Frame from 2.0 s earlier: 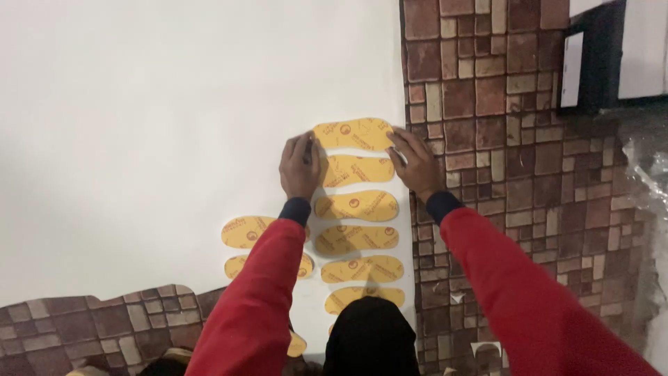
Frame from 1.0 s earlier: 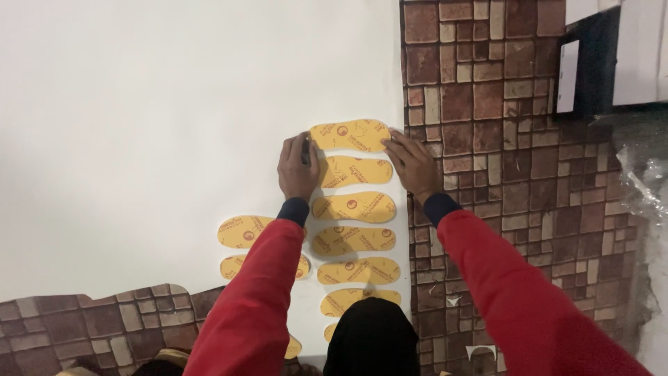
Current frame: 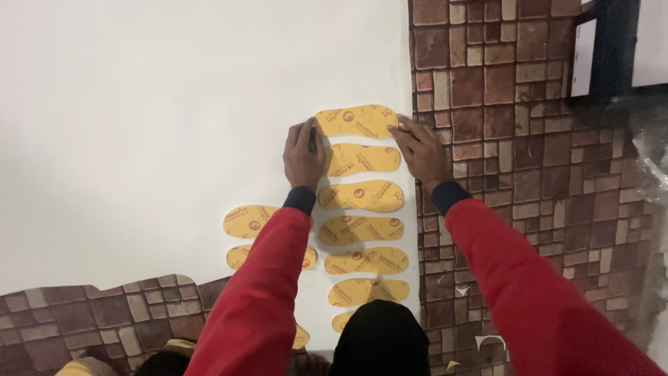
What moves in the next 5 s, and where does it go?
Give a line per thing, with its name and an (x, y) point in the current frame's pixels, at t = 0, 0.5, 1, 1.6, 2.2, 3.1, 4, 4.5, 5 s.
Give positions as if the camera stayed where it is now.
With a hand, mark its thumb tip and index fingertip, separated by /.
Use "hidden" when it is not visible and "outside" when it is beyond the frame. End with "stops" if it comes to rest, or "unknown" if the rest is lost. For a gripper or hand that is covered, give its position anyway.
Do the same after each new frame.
yellow printed insole: (300, 336) (300, 336) (300, 336) (245, 340) (243, 350) (253, 350) (253, 332) (255, 306) (253, 207)
yellow printed insole: hidden hidden hidden (292, 332) (294, 306) (303, 310) stops
left hand: (317, 133)/(313, 120) (319, 141)/(308, 129) (249, 287)/(246, 277) (218, 339)/(210, 325) (214, 356)/(210, 337) outside/(243, 369) (207, 350)/(211, 331) (213, 316)/(208, 304) (204, 221)/(202, 212)
right hand: (395, 137)/(388, 129) (418, 142)/(408, 131) (327, 239)/(326, 233) outside/(247, 345) (254, 369)/(271, 329) (271, 346)/(273, 328) (281, 342)/(291, 323) (285, 330)/(287, 308) (293, 219)/(289, 207)

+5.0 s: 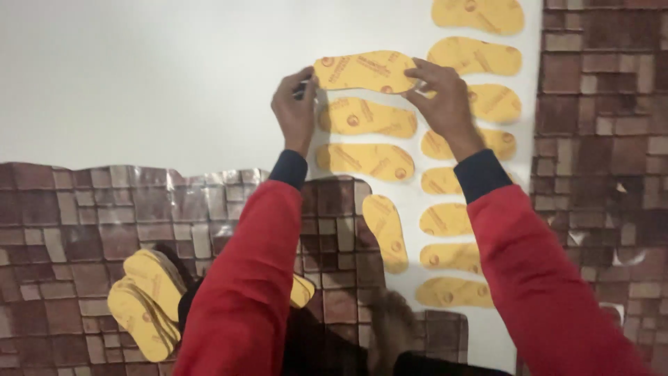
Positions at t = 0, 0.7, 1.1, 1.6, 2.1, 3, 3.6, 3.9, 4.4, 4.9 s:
yellow printed insole: (301, 290) (301, 290) (301, 290) (301, 290) (301, 290) (301, 290) (301, 290) (301, 290) (301, 290) (280, 249)
left hand: (312, 79)/(311, 70) (322, 67)/(317, 52) (323, 66)/(317, 52) (323, 65)/(315, 53) (322, 68)/(315, 53) (322, 67)/(315, 55) (324, 67)/(322, 60) (322, 74)/(318, 67) (290, 247)/(278, 235) (253, 232)/(226, 223)
right hand: (406, 93)/(407, 73) (408, 87)/(408, 66) (409, 83)/(409, 61) (410, 80)/(416, 44) (408, 81)/(408, 61) (409, 85)/(408, 67) (419, 79)/(404, 72) (406, 118)/(396, 97) (364, 255)/(374, 210) (297, 291)/(302, 256)

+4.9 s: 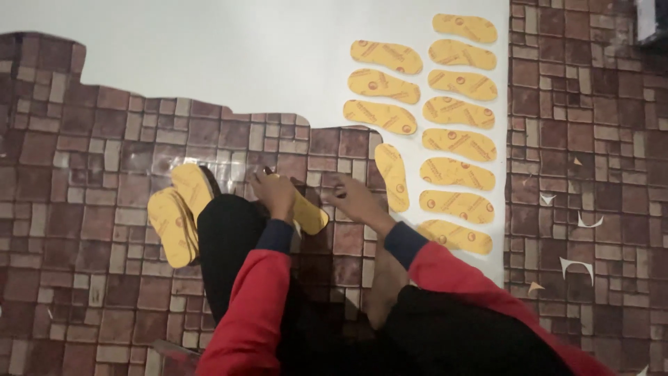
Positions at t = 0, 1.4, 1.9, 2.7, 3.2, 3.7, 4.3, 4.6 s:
yellow printed insole: (297, 205) (345, 174) (352, 170) (381, 118) (394, 28) stops
left hand: (281, 178)/(260, 165) (320, 158)/(322, 155) (326, 159)/(317, 153) (355, 121)/(345, 114) (366, 21)/(362, 13) (365, 16)/(360, 4) stops
right hand: (323, 199)/(328, 177) (343, 187)/(350, 163) (370, 184)/(374, 166) (413, 130)/(419, 113) (423, 41)/(425, 26) (420, 28)/(422, 16) stops

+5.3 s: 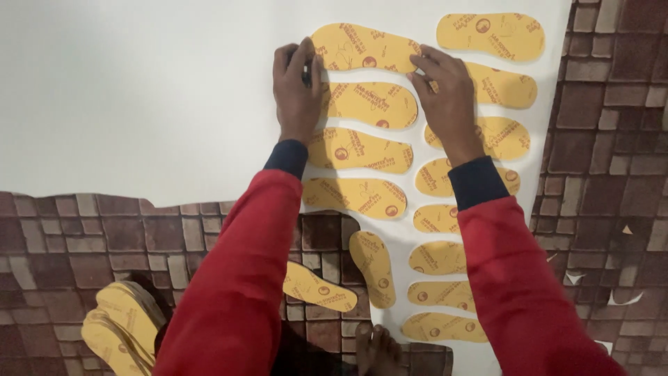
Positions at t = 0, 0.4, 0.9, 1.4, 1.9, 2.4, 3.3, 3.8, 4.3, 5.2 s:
yellow printed insole: (317, 287) (317, 287) (298, 272) (286, 253) (292, 247) (349, 135) outside stops
left hand: (317, 60)/(311, 43) (303, 166)/(290, 139) (278, 253)/(277, 238) (253, 300)/(264, 279) (237, 283)/(234, 258) (297, 150)/(287, 136) outside outside outside outside
right hand: (412, 75)/(412, 56) (350, 194)/(351, 193) (287, 306)/(274, 274) (300, 267)/(320, 236) (318, 292)/(322, 256) (390, 168)/(393, 140) (408, 29)/outside (412, 15)/outside (408, 11)/outside (405, 13)/outside

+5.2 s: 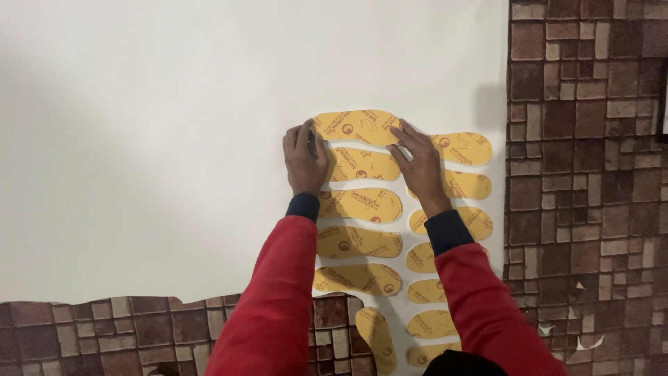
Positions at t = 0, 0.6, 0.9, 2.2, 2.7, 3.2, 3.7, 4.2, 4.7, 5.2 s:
yellow printed insole: (376, 339) (376, 339) (376, 339) (376, 339) (367, 355) (312, 337) (320, 328) (312, 331) (285, 334) (291, 328)
yellow printed insole: (357, 126) (357, 127) (369, 139) stops
left hand: (317, 136)/(311, 121) (317, 136)/(310, 122) (314, 136)/(306, 127) (313, 373)/(309, 357) outside/(333, 365) outside/(277, 371) outside/(276, 353) outside/(266, 355) (248, 373)/(233, 358) (255, 357)/(239, 342)
right hand: (388, 149)/(390, 130) (391, 151)/(390, 129) (385, 177)/(385, 157) (351, 370)/(372, 330) outside/(357, 356) outside/(330, 360) outside/(338, 357) outside/(331, 362) outside/(299, 369) outside/(302, 363)

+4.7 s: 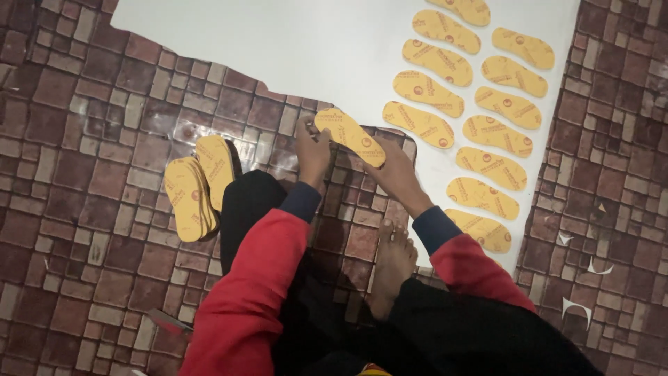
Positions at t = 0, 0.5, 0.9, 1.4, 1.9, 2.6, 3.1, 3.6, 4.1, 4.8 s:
yellow printed insole: (350, 137) (351, 143) (352, 145) (357, 135) (350, 95) (346, 92) (347, 94) (355, 140) (343, 136) (350, 141)
left hand: (324, 130)/(313, 118) (326, 133)/(315, 118) (336, 139)/(322, 124) (334, 131)/(323, 118) (322, 90)/(314, 76) (317, 87)/(310, 74) (316, 90)/(312, 75) (313, 124)/(303, 113) (228, 147)/(216, 144) (204, 184)/(179, 183)
right hand: (360, 166)/(371, 136) (359, 169)/(369, 143) (363, 171)/(372, 144) (374, 162)/(384, 132) (375, 119)/(387, 83) (373, 114)/(382, 80) (373, 117)/(378, 85) (368, 165)/(375, 136) (338, 157)/(336, 135) (202, 168)/(226, 125)

